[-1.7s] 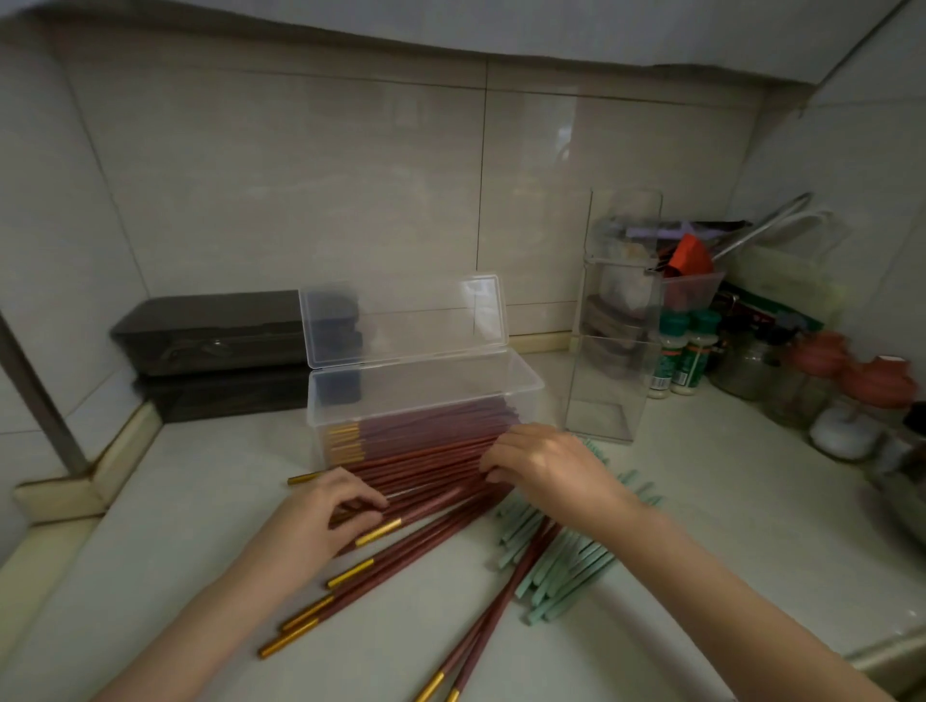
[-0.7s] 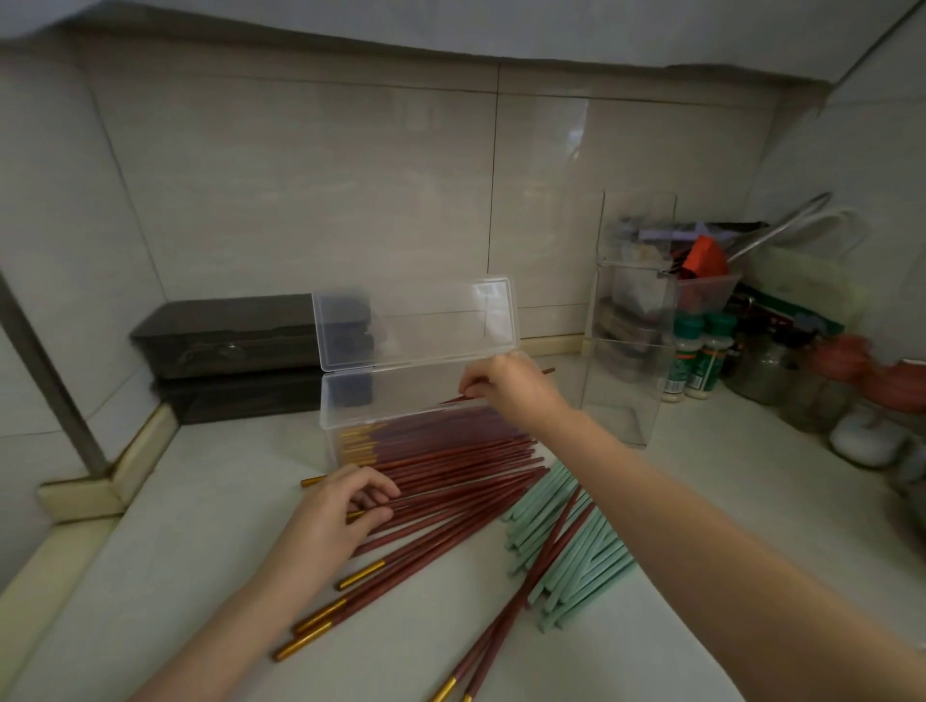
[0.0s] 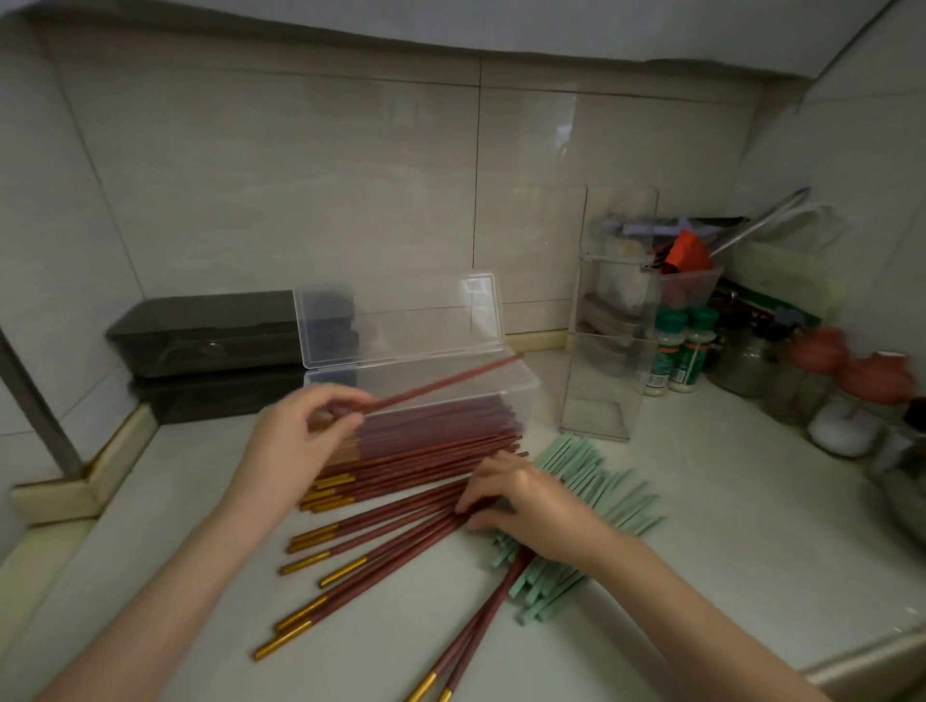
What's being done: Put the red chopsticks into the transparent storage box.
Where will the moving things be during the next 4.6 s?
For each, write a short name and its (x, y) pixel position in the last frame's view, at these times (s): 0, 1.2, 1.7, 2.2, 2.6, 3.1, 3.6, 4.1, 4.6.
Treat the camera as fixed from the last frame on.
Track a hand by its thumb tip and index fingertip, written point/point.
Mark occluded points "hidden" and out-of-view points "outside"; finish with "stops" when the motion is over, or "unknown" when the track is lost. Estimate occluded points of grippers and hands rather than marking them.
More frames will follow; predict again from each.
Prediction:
red chopstick with gold end: (396, 564) (472, 439) (437, 394) hidden hidden hidden hidden hidden hidden
red chopstick with gold end: hidden hidden (415, 501) (414, 475) (427, 377) hidden hidden hidden hidden
red chopstick with gold end: hidden (394, 550) (394, 550) (394, 550) (397, 558) (402, 552) (423, 503) (460, 370) hidden
left hand: (364, 419)/(378, 400) (383, 498)/(399, 496) (387, 524)/(395, 507) (379, 487)/(391, 474) (387, 396)/(397, 381) (392, 382)/(399, 379) (367, 488)/(386, 487) (377, 527)/(389, 509) (372, 520)/(379, 517)
right hand: (463, 516)/(453, 502) (540, 397)/(537, 394) (479, 377)/(474, 376) (465, 475)/(459, 474) (451, 517)/(449, 501) (456, 518)/(454, 520) (476, 472)/(472, 474) (513, 351)/(507, 346) (484, 386)/(473, 386)

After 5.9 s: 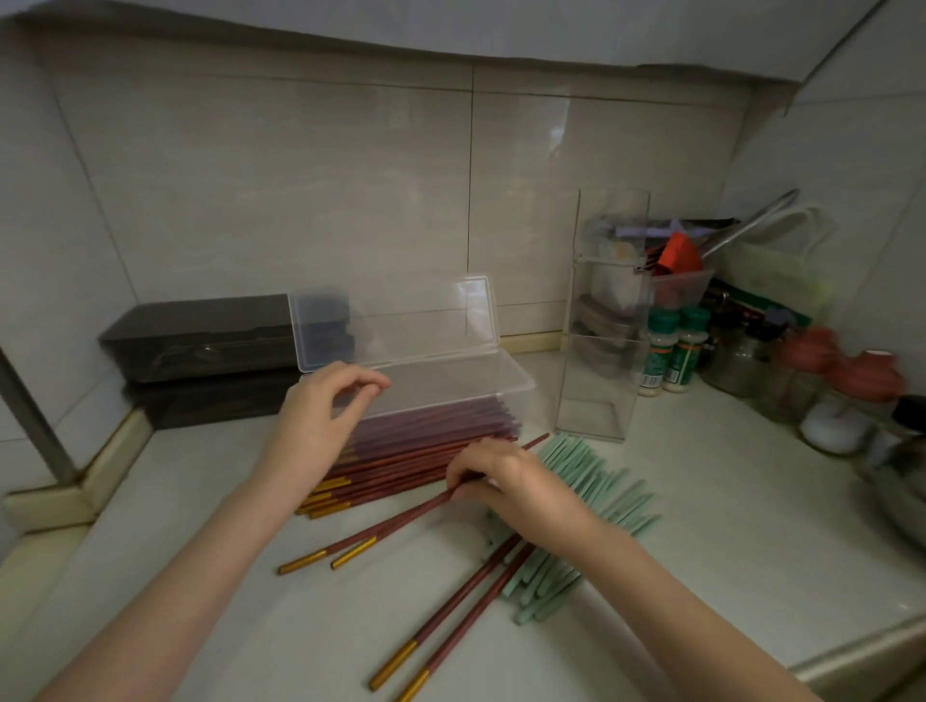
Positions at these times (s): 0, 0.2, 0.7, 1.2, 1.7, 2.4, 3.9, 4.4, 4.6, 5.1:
red chopstick with gold end: (441, 498) (487, 422) (434, 384) hidden hidden hidden hidden hidden hidden hidden
red chopstick with gold end: (392, 522) (392, 522) (404, 516) (406, 443) (413, 381) hidden hidden hidden hidden hidden
red chopstick with gold end: hidden hidden hidden hidden (413, 486) (424, 509) hidden hidden hidden hidden
left hand: (379, 390)/(392, 384) (372, 491)/(385, 482) (378, 529)/(383, 524) (351, 468)/(359, 463) (388, 387)/(394, 381) (364, 473)/(380, 469) (362, 400)/(377, 388) (369, 385)/(381, 379) (355, 440)/(380, 440) (346, 494)/(362, 482)
right hand: (455, 488)/(449, 482) (499, 420)/(495, 414) (444, 375)/(429, 380) (490, 427)/(473, 426) (453, 481)/(437, 458) (455, 490)/(450, 487) (496, 448)/(483, 443) (484, 469)/(471, 461) (467, 464)/(447, 447) (468, 468)/(465, 456)

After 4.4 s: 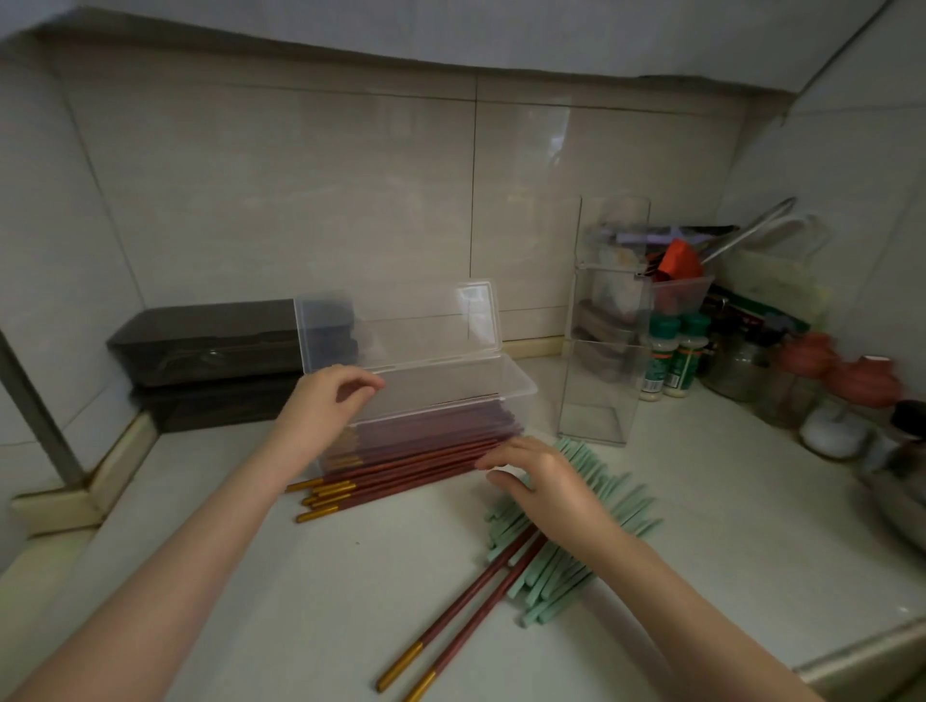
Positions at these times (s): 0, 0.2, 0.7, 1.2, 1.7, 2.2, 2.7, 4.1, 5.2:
red chopstick with gold end: hidden hidden (444, 484) (442, 374) hidden hidden hidden hidden hidden
red chopstick with gold end: hidden hidden hidden hidden (416, 496) (422, 415) (424, 396) hidden hidden
red chopstick with gold end: hidden hidden hidden hidden hidden (418, 493) (421, 496) (434, 397) hidden
red chopstick with gold end: hidden hidden hidden hidden hidden hidden hidden (426, 494) (414, 385)
red chopstick with gold end: hidden hidden hidden hidden hidden hidden hidden (420, 480) (423, 498)
left hand: (374, 389)/(386, 383) (361, 443)/(385, 443) (351, 497)/(366, 485) (382, 519)/(387, 499) (376, 517)/(380, 513) (363, 441)/(372, 425) (385, 404)/(396, 398) (388, 508)/(391, 499) (376, 386)/(389, 379)
right hand: (488, 472)/(475, 465) (470, 467)/(451, 451) (472, 471)/(468, 459) (475, 368)/(466, 364) (467, 412)/(456, 412) (465, 475)/(448, 468) (460, 491)/(453, 476) (447, 386)/(440, 386) (477, 483)/(476, 475)

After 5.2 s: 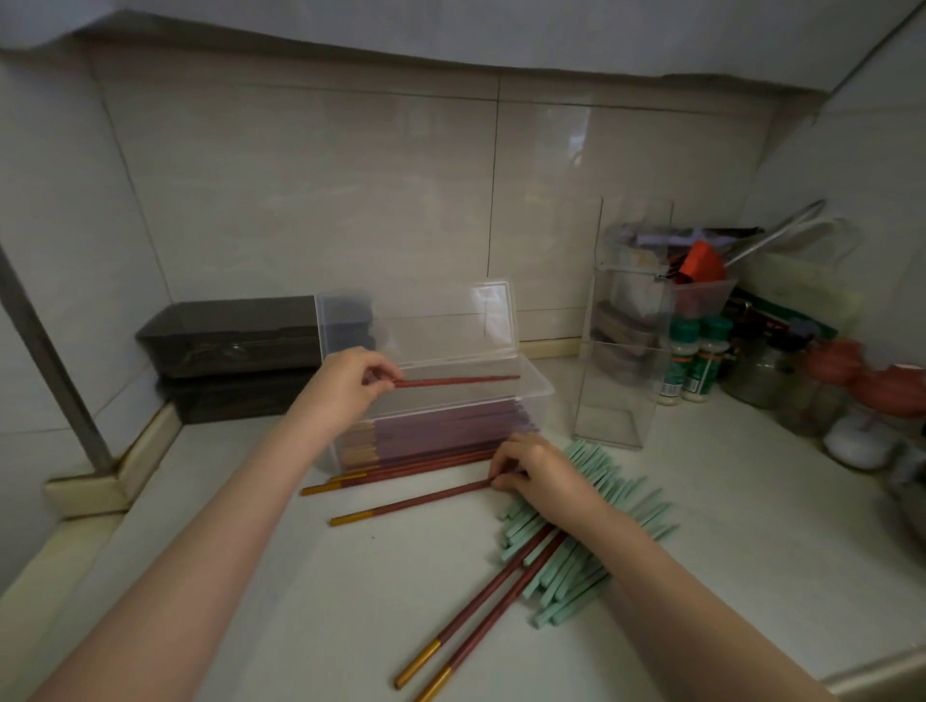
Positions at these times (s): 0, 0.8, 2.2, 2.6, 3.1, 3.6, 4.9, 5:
red chopstick with gold end: (438, 495) (492, 400) hidden hidden hidden hidden hidden hidden
red chopstick with gold end: hidden (416, 468) (423, 362) hidden hidden hidden hidden hidden
red chopstick with gold end: hidden hidden (444, 496) (468, 475) (518, 416) (454, 379) hidden hidden
red chopstick with gold end: (492, 586) (492, 586) (492, 586) (492, 586) (492, 586) (492, 586) (470, 493) (464, 471)
left hand: (395, 383)/(407, 376) (383, 471)/(396, 459) (378, 379)/(396, 364) (411, 403)/(422, 400) (417, 467)/(430, 459) (458, 533)/(461, 533) (431, 503)/(427, 498) (421, 480)/(418, 467)
right hand: (492, 482)/(491, 473) (560, 385)/(556, 384) (497, 478)/(498, 469) (535, 452)/(533, 452) (575, 384)/(575, 382) (499, 353)/(500, 353) (552, 543)/(546, 536) (545, 554)/(541, 541)

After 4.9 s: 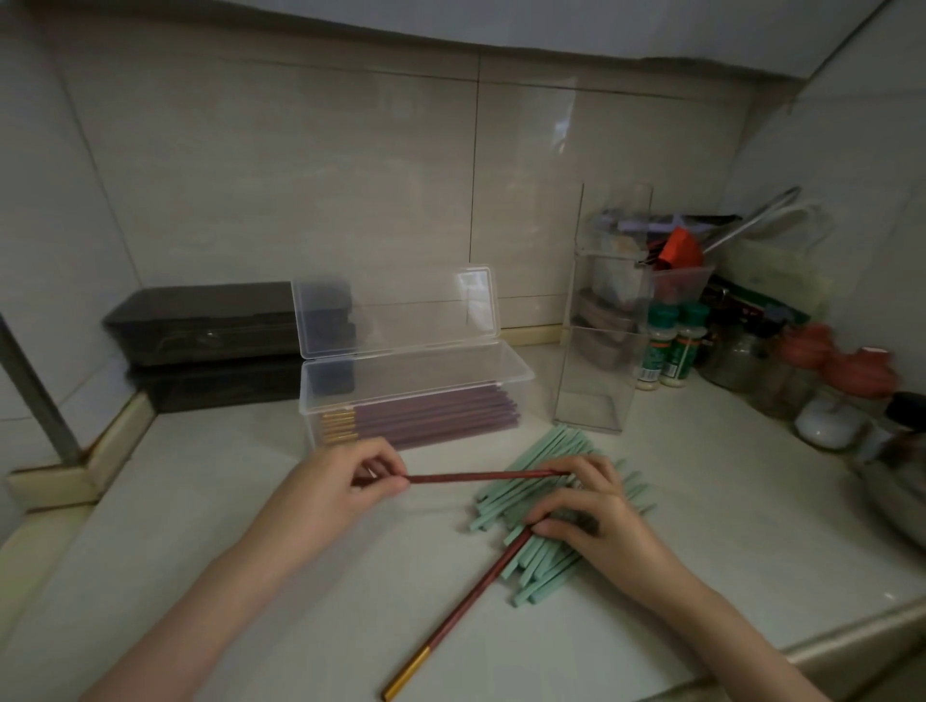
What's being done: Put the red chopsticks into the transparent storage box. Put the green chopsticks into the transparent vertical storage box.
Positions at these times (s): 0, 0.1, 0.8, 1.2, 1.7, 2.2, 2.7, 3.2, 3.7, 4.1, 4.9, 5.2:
red chopstick with gold end: (449, 478) (442, 456) hidden hidden hidden hidden hidden hidden hidden hidden hidden hidden
red chopstick with gold end: (483, 586) (480, 586) (473, 585) (473, 551) (428, 354) (412, 388) (397, 421) stops
transparent storage box with hinged lid: (412, 392) (412, 392) (412, 392) (412, 392) (412, 392) (410, 398) (390, 416) stops
tall transparent storage box: (603, 331) (603, 331) (603, 331) (603, 331) (603, 331) (603, 331) (603, 331) (603, 341) (604, 357) (604, 365) (596, 387) (596, 387)
bunch of green chopsticks: (548, 511) (548, 511) (548, 511) (548, 511) (548, 511) (548, 511) (548, 511) (581, 504) (568, 509) (559, 552) (518, 550) (512, 559)
left hand: (409, 488)/(405, 483) (399, 465)/(396, 453) (396, 374)/(401, 370) (413, 443)/(432, 436) (429, 463)/(441, 463) (433, 473)/(449, 472) (457, 490)/(471, 489) (628, 564)/(583, 462) (628, 565)/(558, 462) (554, 609)/(561, 526) (508, 599)/(529, 519) (470, 489)/(492, 486)
right hand: (530, 525)/(524, 518) (523, 536)/(519, 523) (510, 545)/(497, 537) (508, 526)/(507, 518) (466, 351)/(461, 347) (437, 404)/(438, 399) (540, 366)/(537, 331) (608, 342)/(600, 348) (623, 354)/(614, 363) (614, 372)/(605, 380) (535, 551)/(526, 536) (500, 536)/(503, 535)

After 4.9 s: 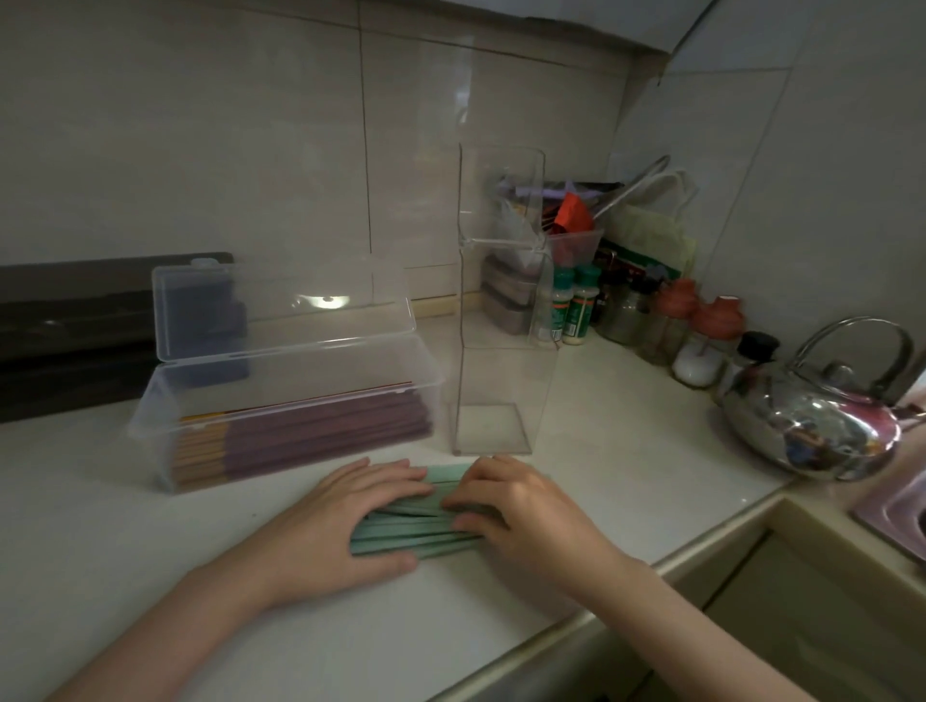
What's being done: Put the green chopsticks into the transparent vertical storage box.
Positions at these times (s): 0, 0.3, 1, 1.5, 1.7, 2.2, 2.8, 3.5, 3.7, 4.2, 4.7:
green chopstick: hidden (436, 506) (544, 233) (501, 269) (493, 341) (498, 387) (498, 378) stops
green chopstick: hidden hidden hidden hidden hidden (426, 470) (422, 280) (494, 329) (496, 362) (501, 376) (505, 378)
left hand: (423, 562)/(441, 482) (378, 460)/(402, 455) (397, 496)/(411, 480) (390, 496)/(407, 479) (387, 490)/(406, 463) (391, 486)/(392, 453) (369, 233)/(377, 215) (498, 303)/(518, 296) (480, 300)/(504, 295) (476, 321)/(495, 314) (492, 329)/(499, 327)
right hand: (448, 511)/(440, 499) (414, 503)/(417, 502) (531, 251)/(542, 251) (494, 263)/(499, 266) (495, 312)/(490, 308) (491, 306)/(493, 303) (454, 490)/(450, 489) stops

